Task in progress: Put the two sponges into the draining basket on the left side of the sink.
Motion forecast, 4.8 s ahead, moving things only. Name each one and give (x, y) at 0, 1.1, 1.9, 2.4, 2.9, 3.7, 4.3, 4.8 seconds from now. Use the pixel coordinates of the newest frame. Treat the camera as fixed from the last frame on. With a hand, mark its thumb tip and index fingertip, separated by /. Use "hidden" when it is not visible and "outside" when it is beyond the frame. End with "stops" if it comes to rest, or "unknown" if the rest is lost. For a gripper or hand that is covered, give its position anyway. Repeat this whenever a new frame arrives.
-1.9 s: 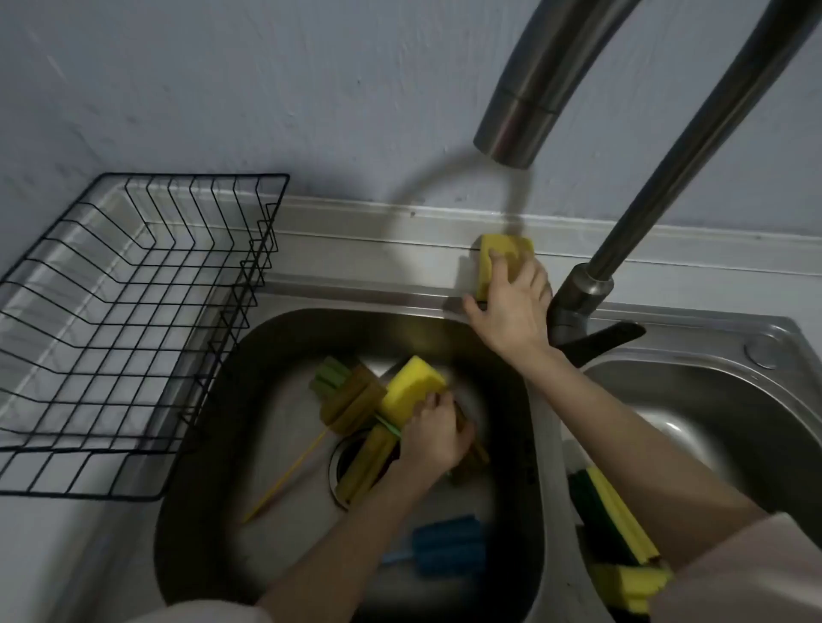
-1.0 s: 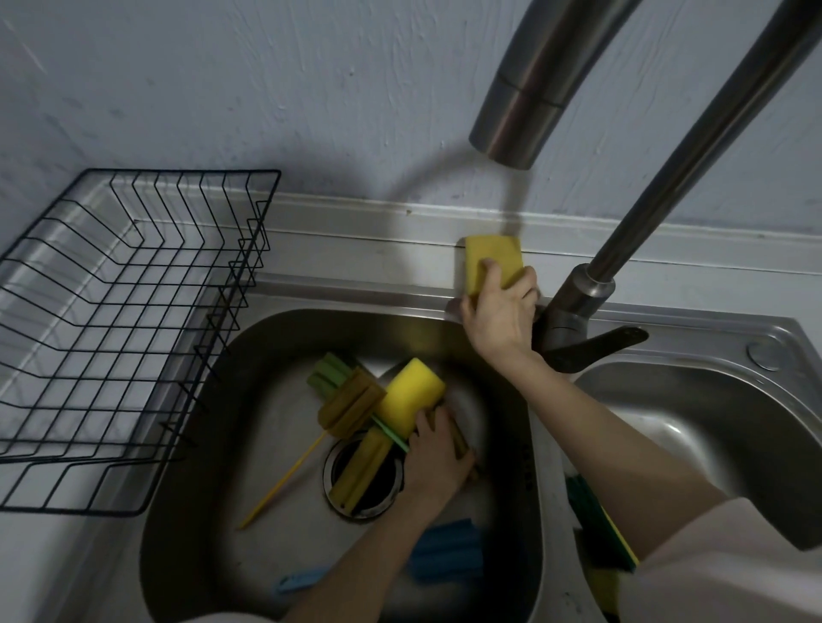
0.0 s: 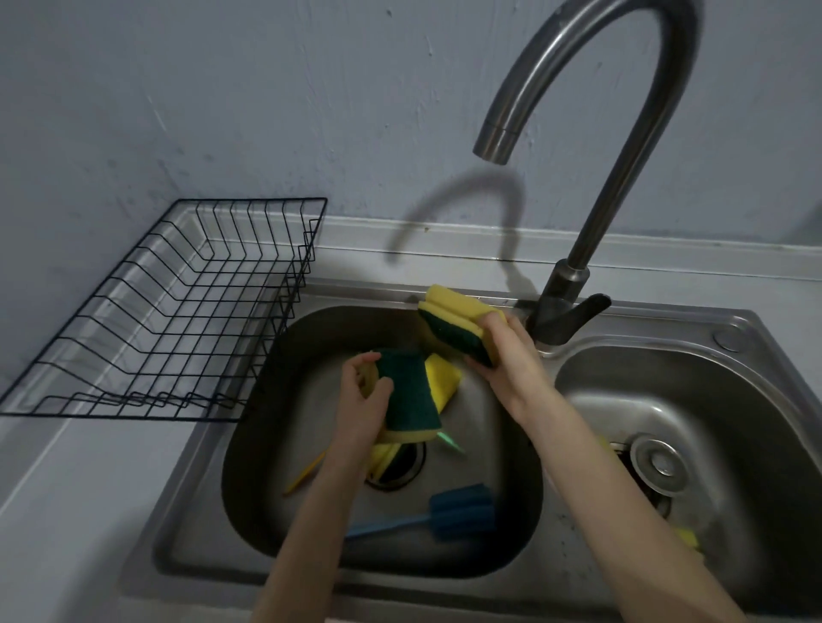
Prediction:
yellow and green sponge: (459, 324) (233, 241) (207, 241) (194, 247) (207, 255) (219, 250) stops
yellow and green sponge: (405, 396) (87, 352) (132, 303) (150, 309) (156, 310) (162, 315) (218, 287) (226, 293)
left hand: (383, 379)/(377, 352) (27, 341)/(14, 304) (98, 284)/(81, 255) (118, 289)/(97, 260) (117, 289)/(99, 259) (118, 289)/(108, 260) (169, 290)/(165, 263) (180, 298)/(188, 291)
right hand: (474, 318)/(478, 314) (221, 234)/(286, 205) (188, 248)/(188, 178) (181, 261)/(187, 212) (208, 266)/(202, 229) (151, 253)/(155, 253) (210, 257)/(229, 261) (215, 282)/(229, 282)

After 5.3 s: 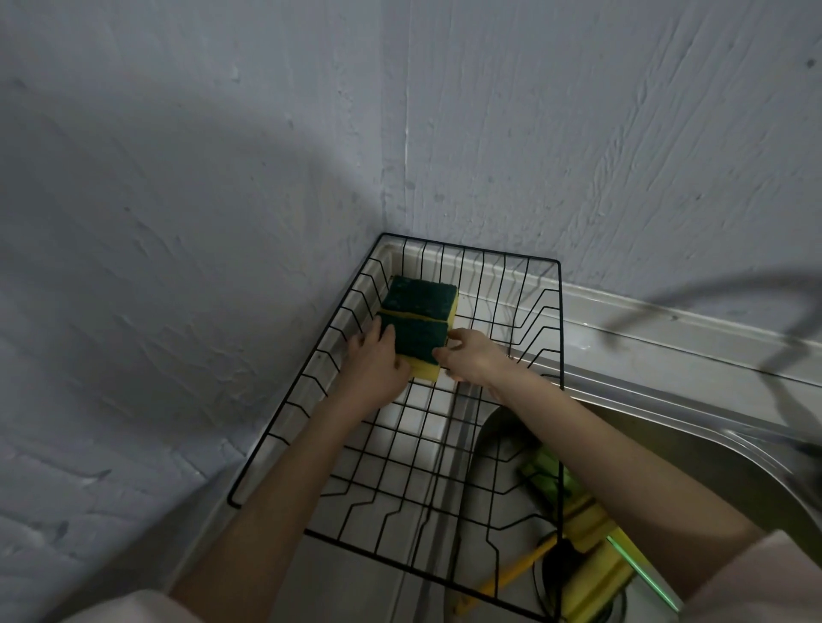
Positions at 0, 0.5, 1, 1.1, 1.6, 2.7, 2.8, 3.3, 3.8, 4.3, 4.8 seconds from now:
yellow and green sponge: (644, 521) (644, 521) (644, 521) (644, 521) (644, 521) (652, 530) (658, 538) (697, 557) (715, 558) outside (774, 556)
yellow and green sponge: (595, 582) (595, 582) (595, 582) (595, 582) (595, 582) (594, 565) (599, 569) (618, 570) (628, 551) (678, 534) (602, 496)
left hand: (401, 358)/(391, 322) (404, 360)/(402, 343) (577, 479)/(554, 424) (667, 534)/(633, 463) (701, 587)/(677, 559) (601, 604)/(559, 555) (603, 609)/(561, 558) (629, 598)/(585, 564) (639, 560)/(610, 543) (678, 538)/(646, 528) (596, 486)/(589, 497)
right hand: (432, 347)/(443, 338) (457, 366)/(455, 329) (613, 484)/(609, 397) (677, 527)/(665, 432) (742, 560)/(718, 486) (655, 553)/(639, 483) (660, 562)/(658, 495) (680, 557)/(699, 509) (702, 542)/(700, 500) (806, 537)/(767, 463) (720, 518)/(701, 408)

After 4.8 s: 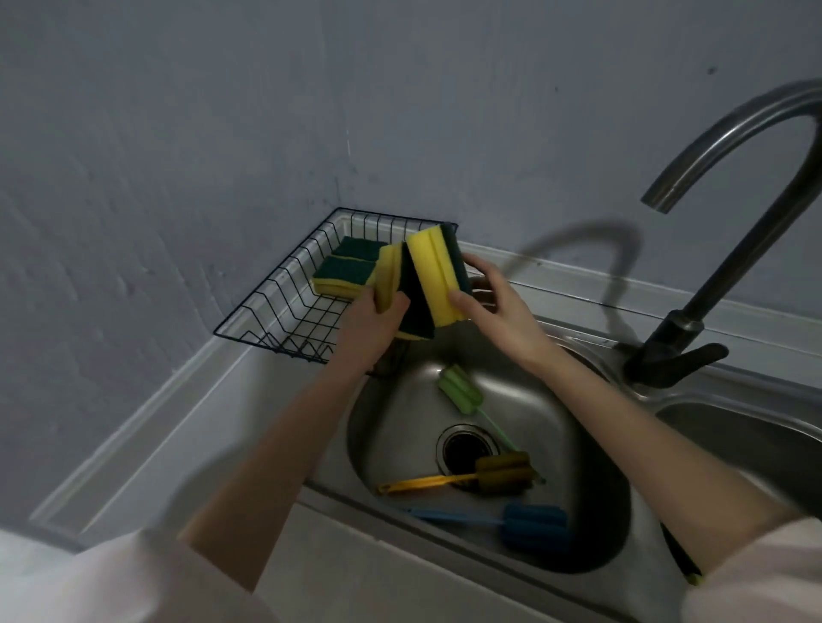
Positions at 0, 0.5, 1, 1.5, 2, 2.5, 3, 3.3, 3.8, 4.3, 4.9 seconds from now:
yellow and green sponge: (438, 274) (374, 250) (337, 299) (335, 299) (327, 295) stops
yellow and green sponge: (403, 292) (290, 278) (282, 294) (285, 299) (295, 285) (321, 317) (316, 334) (317, 336) (315, 335) (320, 332) (298, 329)
left hand: (401, 287)/(399, 295) (278, 273)/(263, 267) (265, 287)/(252, 282) (268, 291)/(256, 284) (288, 286)/(239, 254) (277, 305)/(275, 296) (278, 317)/(273, 328) (279, 318)/(273, 322) (276, 321)/(269, 333) (289, 308)/(289, 303) (445, 357)/(432, 322)
right hand: (449, 290)/(458, 251) (359, 267)/(393, 237) (327, 312)/(338, 272) (323, 310)/(334, 274) (288, 299)/(305, 255) (315, 332)/(310, 293) (308, 344)/(300, 311) (305, 342)/(297, 307) (311, 333)/(307, 316) (336, 319)/(329, 293) (491, 380)/(485, 330)

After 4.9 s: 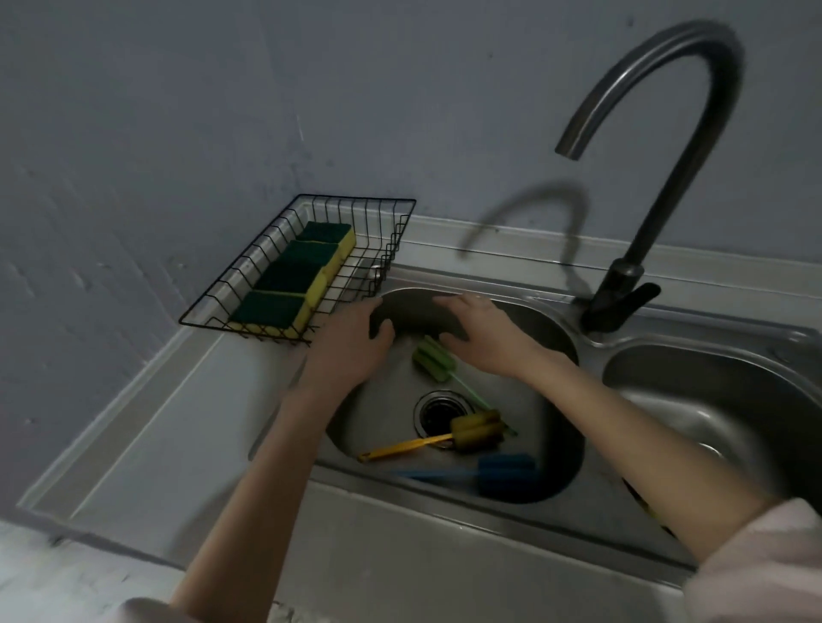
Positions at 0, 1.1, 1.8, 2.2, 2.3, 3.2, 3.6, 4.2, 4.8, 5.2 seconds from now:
yellow and green sponge: hidden (686, 462) (659, 448) (677, 450) (682, 444) (642, 340) (530, 337) (358, 280) (301, 217) (305, 204)
yellow and green sponge: hidden (717, 525) (705, 528) (712, 525) (711, 510) (625, 408) (488, 405) (318, 345) (237, 265) (248, 241)
left hand: (396, 317)/(384, 288) (659, 441)/(650, 426) (676, 515)/(659, 475) (674, 515)/(677, 474) (679, 502)/(679, 468) (584, 394)/(577, 361) (454, 378)/(449, 355) (296, 329)/(301, 318) (232, 267)/(238, 266) (247, 254)/(248, 252)
right hand: (444, 336)/(437, 292) (648, 425)/(642, 390) (631, 450)/(629, 412) (652, 441)/(651, 415) (659, 431)/(659, 409) (634, 335)/(650, 317) (524, 346)/(536, 310) (393, 278)/(404, 267) (338, 216)/(356, 218) (334, 195)/(349, 210)

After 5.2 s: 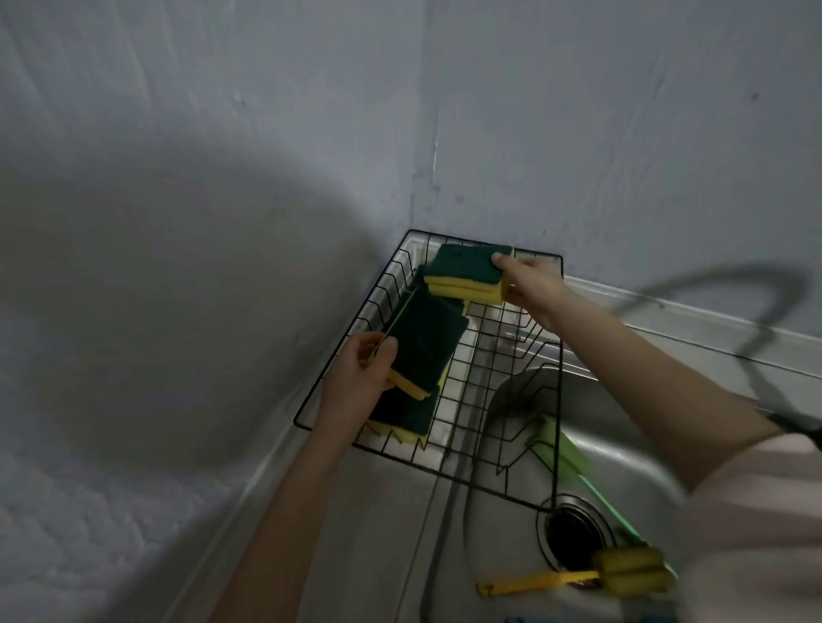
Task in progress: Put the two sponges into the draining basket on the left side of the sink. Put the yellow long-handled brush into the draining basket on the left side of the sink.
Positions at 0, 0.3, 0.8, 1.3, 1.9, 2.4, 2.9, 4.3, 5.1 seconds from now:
yellow and green sponge: (469, 272) (450, 265) (442, 268) (444, 270) (443, 262) stops
yellow and green sponge: (423, 342) (417, 335) (419, 339) (419, 339) (423, 337) (438, 334) (426, 289) stops
left hand: (393, 337)/(393, 334) (391, 331)/(387, 326) (397, 338)/(392, 331) (395, 338)/(392, 330) (394, 334)/(396, 327) (405, 322)/(405, 314) (398, 294)/(398, 271) (510, 295)/(503, 284) (618, 539)/(611, 530)
right hand: (490, 253)/(494, 268) (473, 257)/(476, 270) (462, 260)/(465, 275) (465, 260)/(469, 271) (482, 247)/(480, 253) (448, 306)/(442, 307) (451, 274)/(450, 291) (551, 317)/(545, 294) (672, 532)/(649, 491)

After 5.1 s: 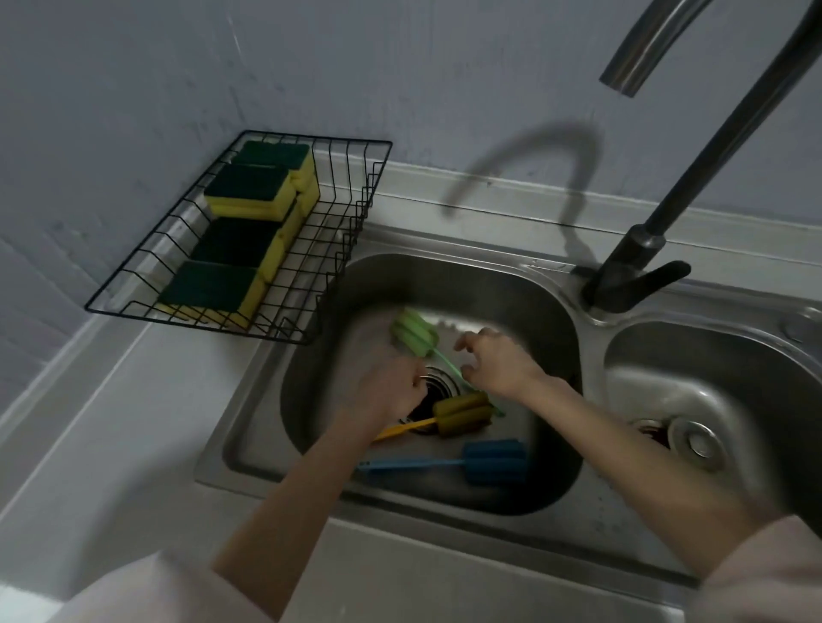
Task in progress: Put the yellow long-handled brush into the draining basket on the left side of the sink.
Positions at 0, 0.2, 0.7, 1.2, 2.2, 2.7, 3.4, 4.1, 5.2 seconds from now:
yellow long-handled sponge brush: (433, 420) (433, 420) (431, 420) (455, 358) (332, 176) (266, 101) (316, 125) (354, 141) (348, 151)
left hand: (420, 379)/(423, 377) (417, 412)/(417, 393) (398, 422)/(397, 421) (420, 361)/(424, 353) (224, 122)/(231, 110) outside (323, 83)/(325, 64) (347, 154)/(358, 154) (374, 188)/(389, 188)
right hand: (461, 366)/(453, 340) (465, 397)/(455, 371) (466, 407)/(452, 387) (491, 364)/(481, 331) (388, 212)/(386, 168) (311, 159)/(323, 128) (320, 166)/(337, 160) (360, 148)/(375, 145) (418, 203)/(412, 195)

